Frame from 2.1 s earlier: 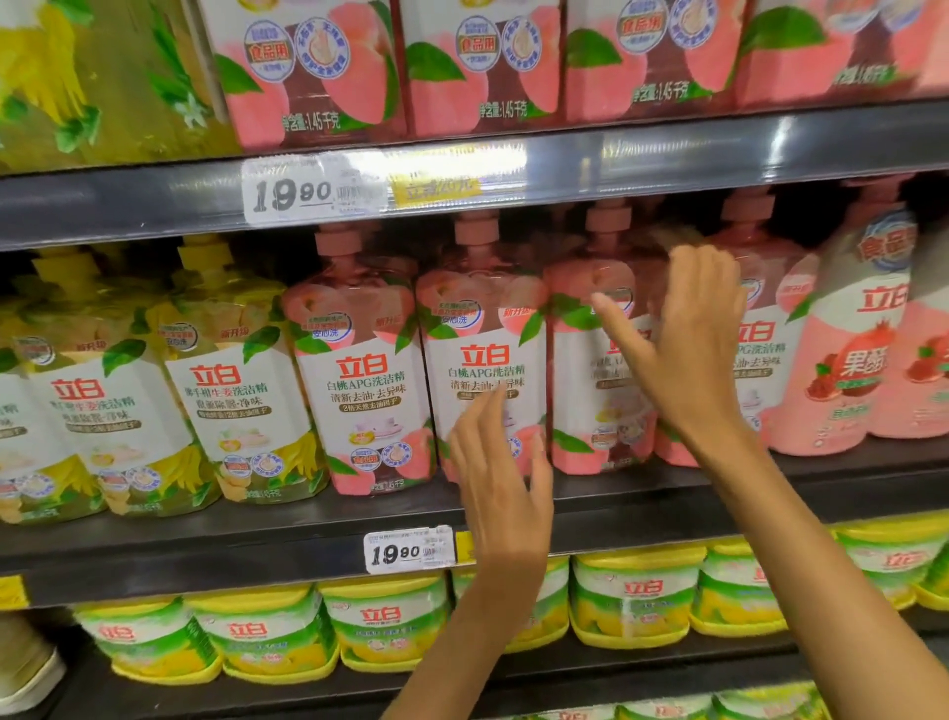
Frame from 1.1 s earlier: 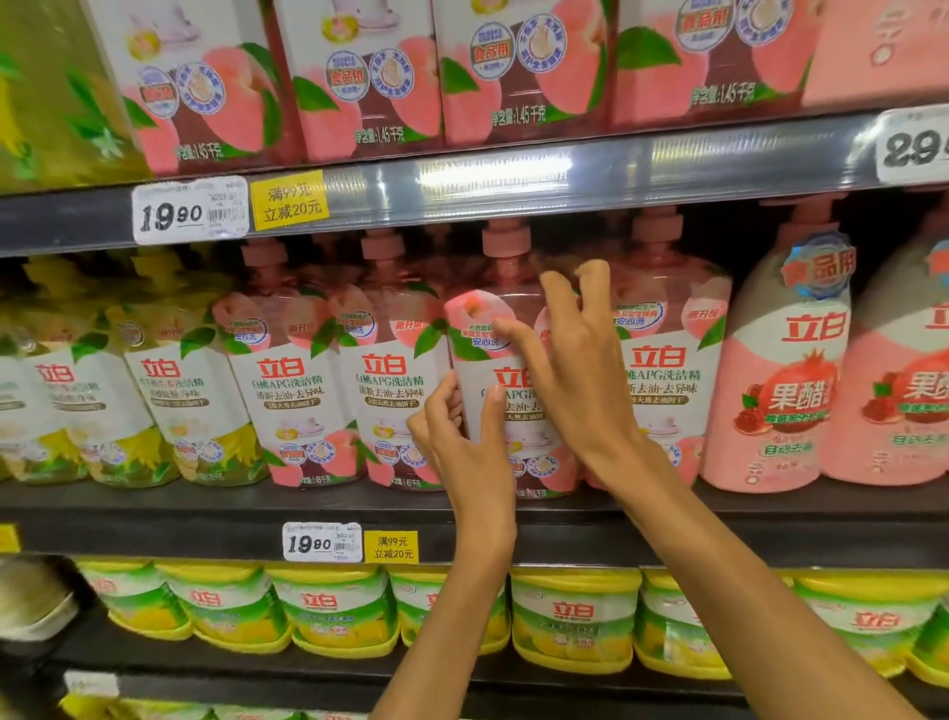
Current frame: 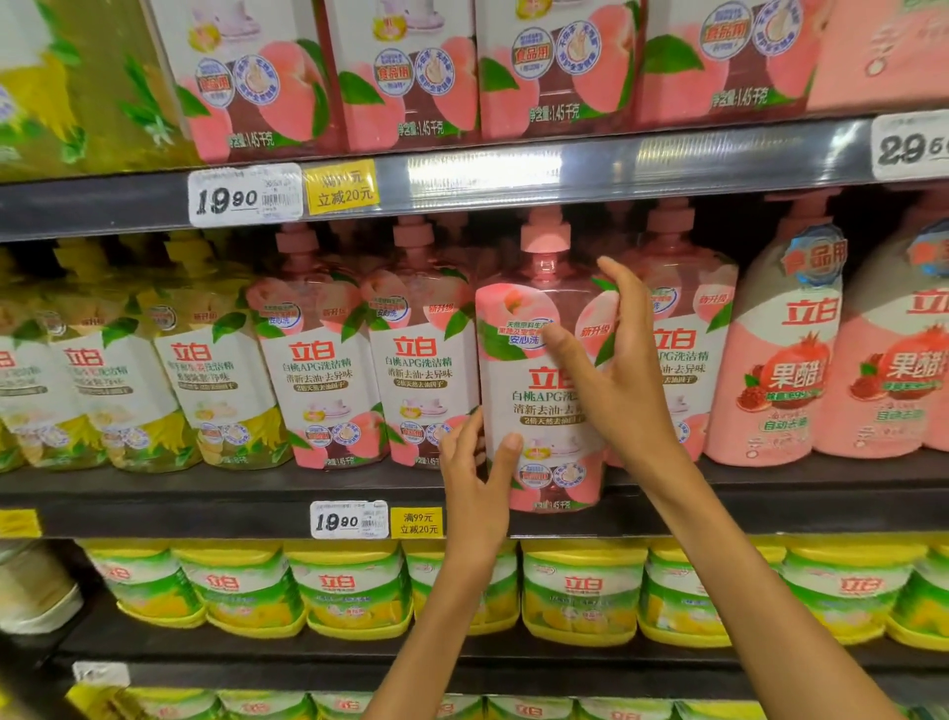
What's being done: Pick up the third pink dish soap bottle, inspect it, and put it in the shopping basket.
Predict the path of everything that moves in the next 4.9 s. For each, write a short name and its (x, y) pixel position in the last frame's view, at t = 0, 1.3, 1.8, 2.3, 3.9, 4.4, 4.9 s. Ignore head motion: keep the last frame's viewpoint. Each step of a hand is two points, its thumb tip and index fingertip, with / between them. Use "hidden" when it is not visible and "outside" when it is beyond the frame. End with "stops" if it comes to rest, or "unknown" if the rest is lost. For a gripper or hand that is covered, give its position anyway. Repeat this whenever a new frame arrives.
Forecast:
clear pink peach dish soap bottle: (546, 380) (547, 513) (550, 507) (562, 501) (554, 504) (582, 514) (565, 518)
left hand: (518, 432)/(495, 406) (464, 505)/(531, 492) (480, 511)/(549, 534) (455, 510)/(530, 508) (555, 570)/(537, 499) (483, 481)/(489, 467) (533, 507)/(572, 501)
right hand: (541, 322)/(592, 260) (569, 396)/(558, 351) (550, 422)/(574, 331) (588, 376)/(563, 351) (593, 356)/(585, 321) (584, 398)/(552, 379) (574, 411)/(577, 352)

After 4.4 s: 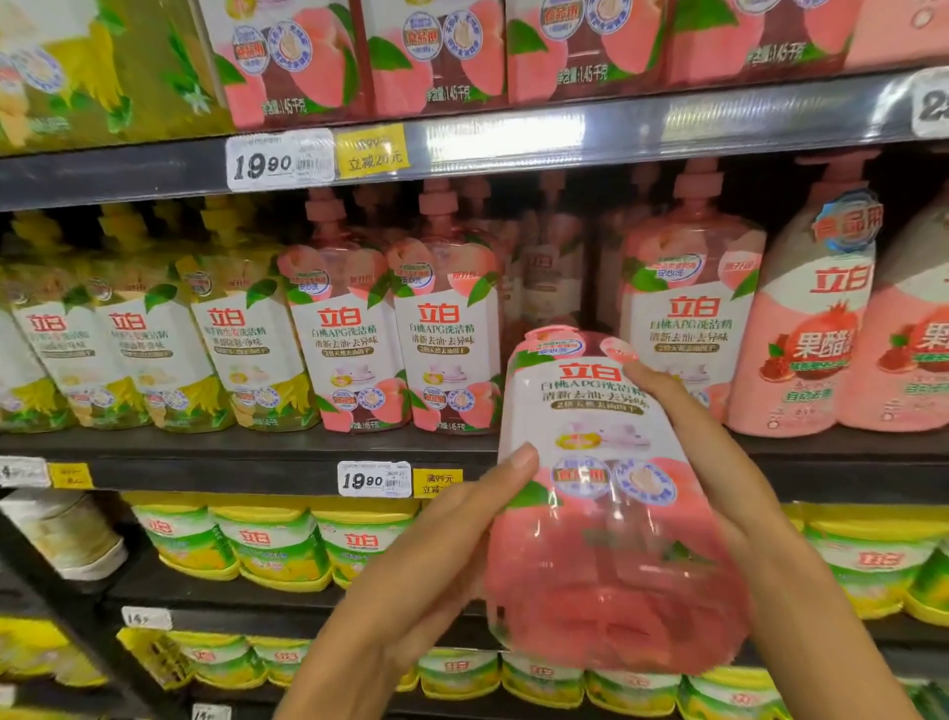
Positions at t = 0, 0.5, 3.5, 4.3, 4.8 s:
clear pink peach dish soap bottle: (601, 475) (584, 473) (601, 453) (603, 450) (603, 466)
left hand: (505, 442)/(510, 432) (554, 464)/(591, 462) (480, 477)/(566, 483) (535, 453)/(570, 447) (630, 438)/(598, 426)
right hand: (605, 366)/(574, 348) (596, 372)/(599, 320) (691, 521)/(600, 405) (649, 345)/(606, 335) (590, 363)/(566, 369)

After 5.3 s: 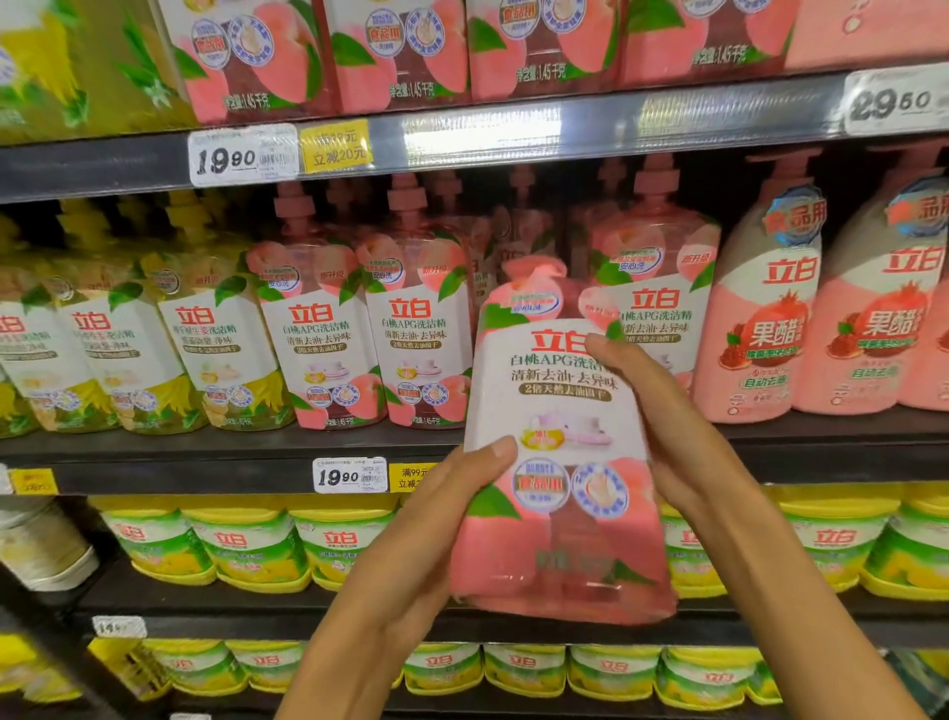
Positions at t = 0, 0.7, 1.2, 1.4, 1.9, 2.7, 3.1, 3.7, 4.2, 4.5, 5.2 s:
clear pink peach dish soap bottle: (558, 442) (587, 463) (573, 439) (576, 438) (538, 448) (546, 367) (533, 347) (533, 335) (530, 332) (532, 329) (519, 320)
left hand: (538, 473)/(548, 483) (550, 499)/(562, 499) (590, 532)/(517, 414) (614, 558)/(508, 398) (566, 547)/(564, 479) (504, 352)/(517, 339) (509, 335)/(496, 324) (500, 352)/(471, 319) (501, 351)/(460, 320) (515, 365)/(463, 333) (509, 379)/(469, 330)
right hand: (578, 353)/(542, 348) (668, 344)/(622, 334) (585, 354)/(558, 342) (605, 437)/(577, 349) (599, 356)/(535, 330) (552, 270)/(566, 273) (539, 268)/(574, 248) (547, 294)/(592, 247) (547, 296)/(595, 252) (542, 296)/(593, 251) (538, 301)/(582, 255)

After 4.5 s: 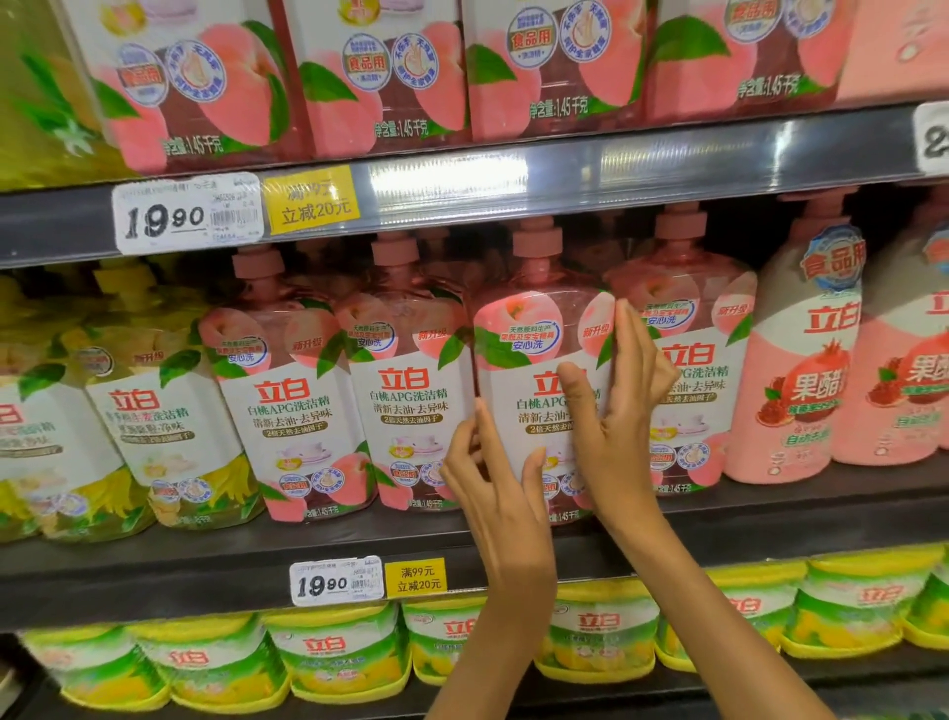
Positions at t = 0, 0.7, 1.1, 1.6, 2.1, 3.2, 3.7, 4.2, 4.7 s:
clear pink peach dish soap bottle: (544, 389) (528, 379) (519, 381) (519, 381) (519, 381) (519, 381) hidden hidden hidden
clear pink peach dish soap bottle: (687, 364) (687, 364) (689, 366) (703, 372) (737, 405) outside hidden hidden hidden
left hand: (532, 438)/(467, 402) (524, 452)/(475, 398) (675, 432)/(621, 374) (662, 423)/(635, 391) (719, 460)/(632, 422) outside outside unknown
right hand: (563, 359)/(617, 304) (557, 363)/(602, 308) (660, 286)/(720, 321) (663, 312)/(732, 301) (753, 299)/(745, 249) outside unknown

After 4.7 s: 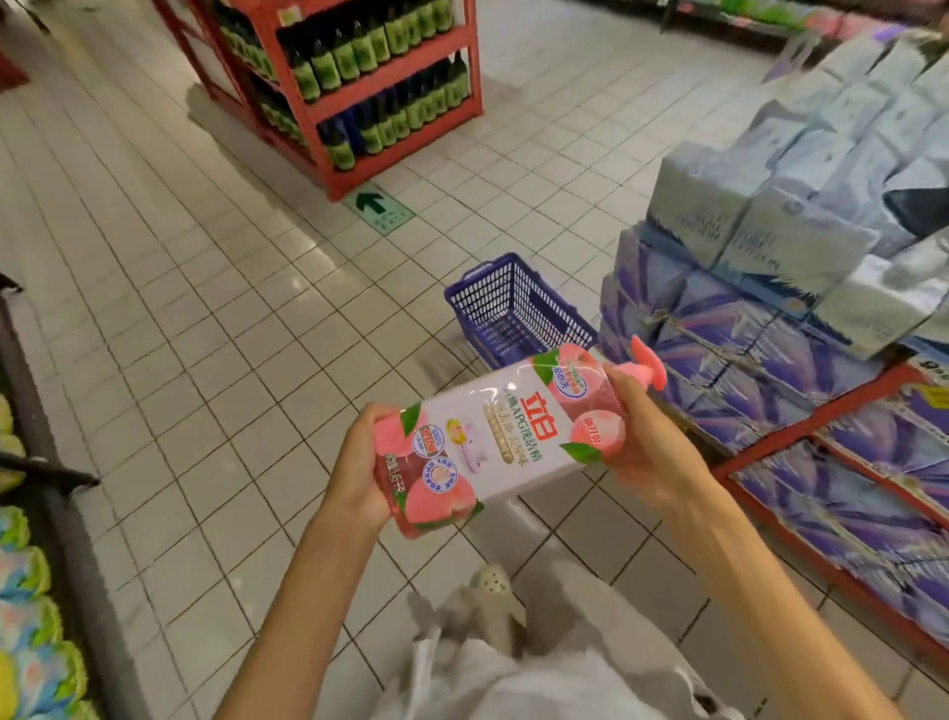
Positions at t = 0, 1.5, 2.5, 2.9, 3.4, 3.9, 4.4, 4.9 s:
clear pink peach dish soap bottle: (504, 438) (525, 329) (529, 349) (529, 349) (529, 349) hidden hidden hidden
left hand: (406, 405)/(421, 426) (508, 314)/(506, 324) (511, 261)/(507, 268) (496, 202)/(499, 214) (545, 394)/(541, 397) outside outside unknown
right hand: (604, 370)/(591, 363) (543, 319)/(543, 326) (556, 291)/(556, 295) (532, 224)/(537, 228) (465, 457)/(472, 467) outside outside unknown

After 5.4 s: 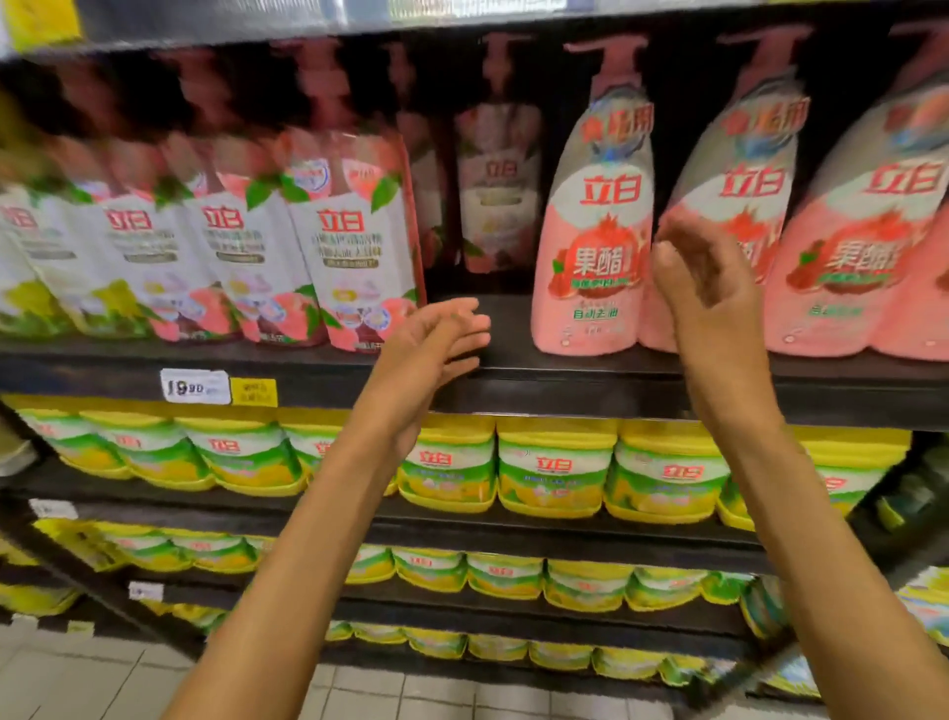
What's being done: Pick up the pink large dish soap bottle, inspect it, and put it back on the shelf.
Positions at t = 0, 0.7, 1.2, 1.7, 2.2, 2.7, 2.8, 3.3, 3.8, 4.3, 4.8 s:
large pink and white pomegranate dish soap bottle: (596, 223) (601, 225) (599, 221) (589, 225) (614, 250) (625, 291) (623, 288) (588, 302) (584, 302) (590, 281) (598, 275)
left hand: (466, 314)/(481, 304) (601, 282)/(570, 250) (596, 282)/(571, 255) (586, 288)/(563, 275) (558, 252)/(565, 321) (579, 306)/(619, 310) (570, 293)/(618, 303) (525, 321)/(576, 325) (528, 326)/(560, 321) (558, 330)/(586, 323) (544, 312)/(586, 319)
right hand: (651, 249)/(661, 220) (585, 162)/(612, 171) (577, 148)/(606, 143) (577, 163)/(603, 143) (629, 112)/(599, 113) (649, 154)/(608, 166) (665, 136)/(607, 148) (612, 156)/(596, 168) (629, 133)/(595, 150) (627, 150)/(587, 164) (606, 151)/(582, 161)

